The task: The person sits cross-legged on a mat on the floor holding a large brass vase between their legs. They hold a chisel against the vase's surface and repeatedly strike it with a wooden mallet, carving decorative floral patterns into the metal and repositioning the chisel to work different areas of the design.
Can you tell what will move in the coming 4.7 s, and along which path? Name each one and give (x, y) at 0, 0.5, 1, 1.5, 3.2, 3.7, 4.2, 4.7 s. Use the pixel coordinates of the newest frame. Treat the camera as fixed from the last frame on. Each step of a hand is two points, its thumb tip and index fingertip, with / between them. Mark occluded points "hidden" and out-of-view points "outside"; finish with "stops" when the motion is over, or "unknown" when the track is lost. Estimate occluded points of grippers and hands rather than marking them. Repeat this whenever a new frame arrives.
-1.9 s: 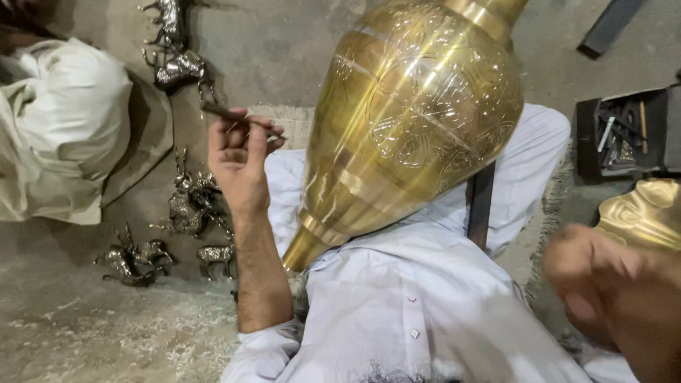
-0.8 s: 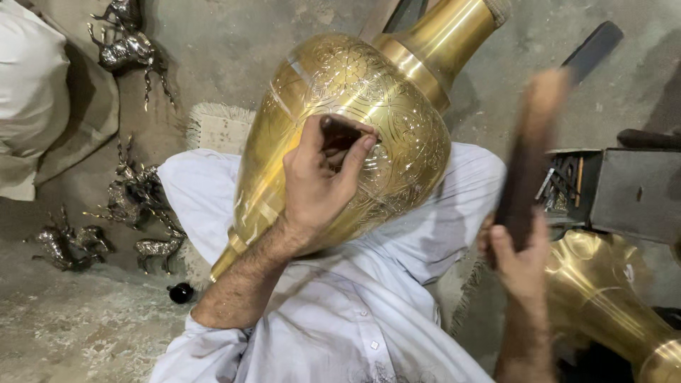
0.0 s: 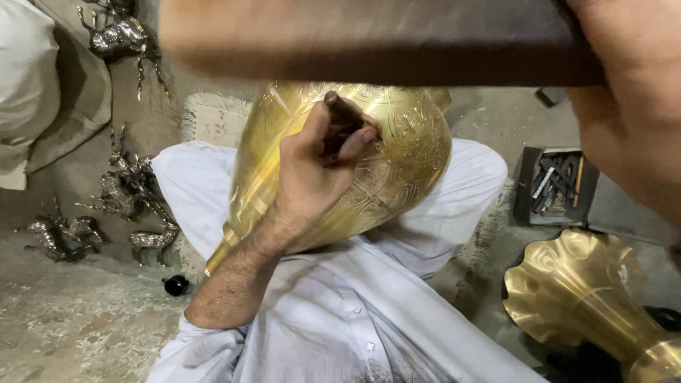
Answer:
dark metal chisel: (345, 111) (397, 87) (439, 97) (276, 69) (316, 78) (317, 70) (332, 54) (345, 48)
flat wooden mallet: (394, 43) (512, 44) (595, 81) (498, 196) hidden hidden outside outside
large engraved brass vase: (340, 154) (327, 150) (331, 147) (286, 146) (260, 100) (264, 105) (261, 113) (253, 127)
left hand: (363, 135)/(356, 119) (393, 118)/(388, 88) (418, 128)/(427, 104) (285, 101)/(290, 65) (326, 87)/(314, 65) (327, 85)/(317, 61) (336, 78)/(337, 43) (346, 73)/(349, 37)
right hand: (547, 71)/(517, 9) (585, 73)/outside (537, 146)/(572, 113) (455, 201)/(466, 193) unknown

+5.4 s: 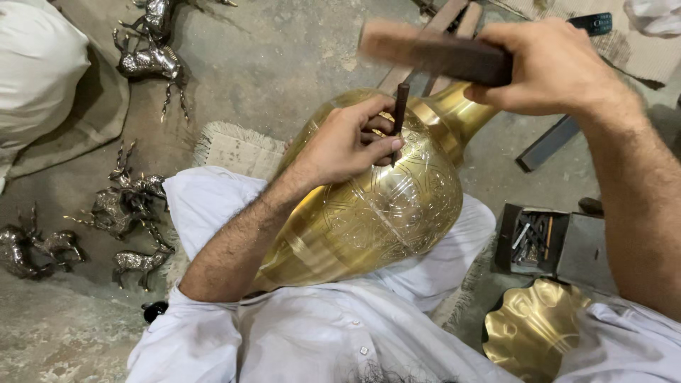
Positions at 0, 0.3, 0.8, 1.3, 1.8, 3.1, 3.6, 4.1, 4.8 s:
dark metal chisel: (399, 122) (405, 121) (416, 125) (429, 133) (435, 148) (430, 154) (414, 143) (390, 144) (389, 152)
flat wooden mallet: (442, 55) (489, 30) (482, 86) (492, 111) (518, 141) (536, 133) (556, 78) (479, 93) (482, 87)
large engraved brass vase: (364, 191) (363, 192) (363, 193) (362, 190) (361, 191) (356, 192) (353, 190) (348, 187) (346, 186)
left hand: (399, 142)/(405, 112) (401, 144)/(409, 113) (408, 150)/(422, 118) (415, 155)/(436, 124) (413, 166)/(446, 135) (413, 172)/(443, 139) (404, 165)/(419, 133) (390, 168)/(389, 132) (388, 175)/(386, 139)
right hand: (469, 94)/(472, 56) (471, 97)/(475, 59) (477, 118)/(488, 91) (478, 132)/(500, 115) (484, 148)/(502, 142) (500, 159)/(520, 156) (513, 138)/(536, 118) (525, 114)/(520, 78) (516, 108)/(516, 73)

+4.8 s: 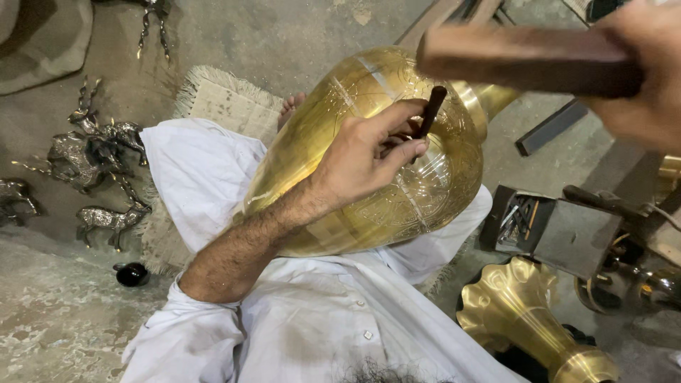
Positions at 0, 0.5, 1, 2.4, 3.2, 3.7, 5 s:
dark metal chisel: (427, 121) (429, 125) (430, 128) (487, 170) (487, 153) (478, 127) (440, 96)
flat wooden mallet: (532, 60) (582, 27) (516, 61) (533, 210) (562, 202) (584, 140) (599, 5)
large engraved brass vase: (372, 154) (372, 155) (372, 156) (399, 150) (399, 154) (394, 157) (384, 161)
left hand: (421, 147)/(426, 107) (422, 150)/(427, 113) (423, 153)/(430, 116) (460, 173)/(499, 183) (459, 165)/(498, 154) (454, 144)/(490, 120) (433, 120)/(441, 82)
right hand: (563, 88)/(576, 49) (560, 94)/(570, 30) (560, 104)/(571, 60) (500, 207)/(530, 208) (506, 194)/(523, 196) (515, 170)/(542, 162) (553, 74)/(576, 21)

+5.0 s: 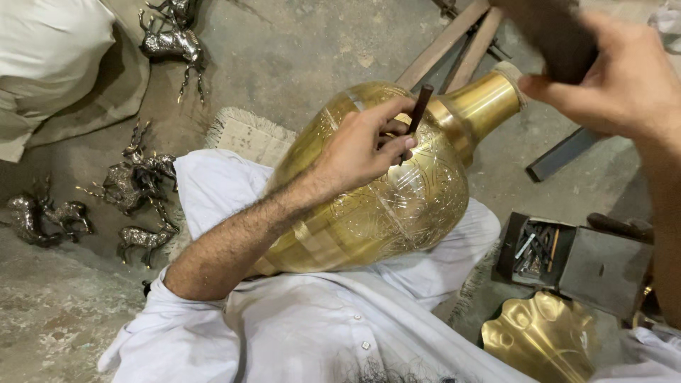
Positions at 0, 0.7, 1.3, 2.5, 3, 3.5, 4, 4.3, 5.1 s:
dark metal chisel: (415, 120) (409, 124) (420, 130) (463, 160) (465, 174) (459, 183) (456, 185) (453, 187) (419, 119)
flat wooden mallet: (548, 32) (539, 28) (500, 81) (600, 143) (539, 190) (566, 203) (576, 227) (522, 207) (575, 232)
large engraved brass vase: (367, 181) (370, 179) (371, 180) (377, 182) (375, 182) (372, 177) (369, 172) stops
left hand: (410, 142)/(416, 108) (408, 143)/(410, 111) (415, 151)/(423, 120) (439, 178)/(469, 150) (442, 189)/(473, 167) (435, 195)/(463, 178) (430, 198)/(462, 181) (427, 201)/(461, 186) (409, 152)/(428, 120)
right hand: (516, 95)/(532, 48) (517, 92)/(535, 49) (518, 116)/(539, 80) (517, 183)/(542, 178) (519, 210)/(545, 206) (509, 208)/(534, 213) (511, 214)/(535, 215) (505, 204)/(533, 203) (530, 221)/(559, 220)

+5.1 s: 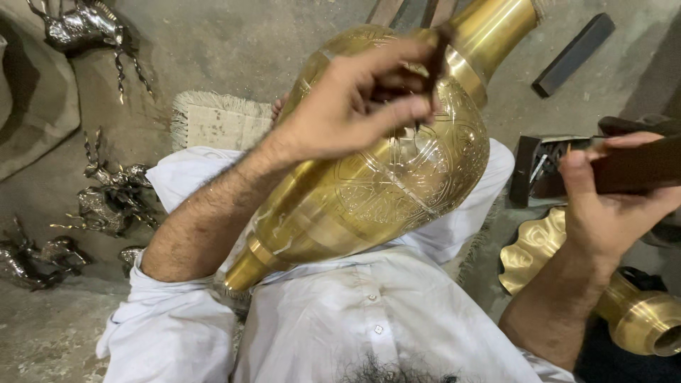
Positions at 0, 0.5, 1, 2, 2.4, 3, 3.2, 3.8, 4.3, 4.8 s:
dark metal chisel: (431, 77) (479, 109) (479, 145) (477, 141) (476, 123) (458, 83) (449, 72) (463, 88) (445, 68) (407, 58)
flat wooden mallet: (623, 170) (502, 172) (596, 202) (593, 199) (604, 165) (549, 70) (540, 49) (551, 57) (537, 32) outside
large engraved brass vase: (381, 149) (385, 141) (383, 129) (384, 132) (385, 135) (380, 142) (376, 143) (378, 145) (374, 145) (375, 153)
left hand: (424, 121)/(443, 76) (448, 130)/(482, 109) (444, 147)/(492, 156) (445, 147)/(493, 149) (442, 136)/(486, 124) (437, 108)/(472, 63) (434, 102)/(457, 59) (436, 113)/(477, 79) (426, 96)/(447, 58) (406, 86)/(411, 46)
right hand: (566, 164)/(600, 157) (484, 198)/(510, 187) (539, 187)/(573, 185) (522, 178)/(551, 175) (531, 159)/(562, 156) (546, 109)/(576, 95) (547, 94)/(572, 69) (546, 104)/(579, 77) (532, 86)/(558, 52) (554, 16)/outside

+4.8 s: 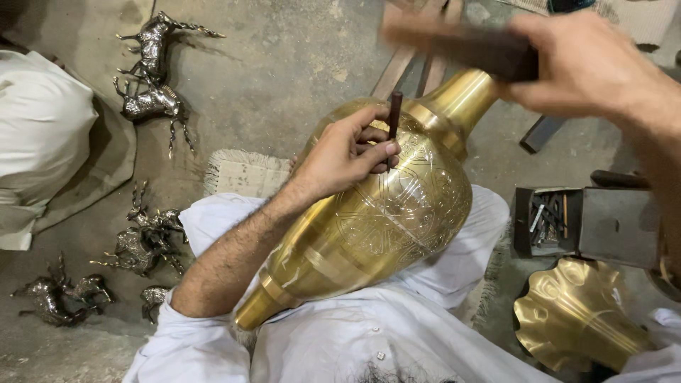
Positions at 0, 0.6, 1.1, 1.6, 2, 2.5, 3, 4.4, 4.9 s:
dark metal chisel: (393, 128) (366, 140) (365, 146) (384, 136) (414, 137) (442, 161) (443, 179) (398, 136) (397, 138)
flat wooden mallet: (463, 45) (396, 68) (439, 75) (485, 82) (523, 88) (534, 141) (526, 201) (494, 53) (486, 57)
large engraved brass vase: (370, 199) (374, 203) (382, 199) (385, 197) (384, 201) (373, 202) (368, 205) stops
left hand: (392, 148)/(396, 119) (378, 156)/(368, 135) (377, 159)/(365, 142) (387, 156)/(384, 127) (408, 157)/(418, 126) (419, 175)/(448, 152) (418, 188)/(449, 178) (398, 156)/(402, 129) (399, 157)/(402, 126)
right hand: (502, 97)/(509, 55) (453, 83)/(454, 50) unknown

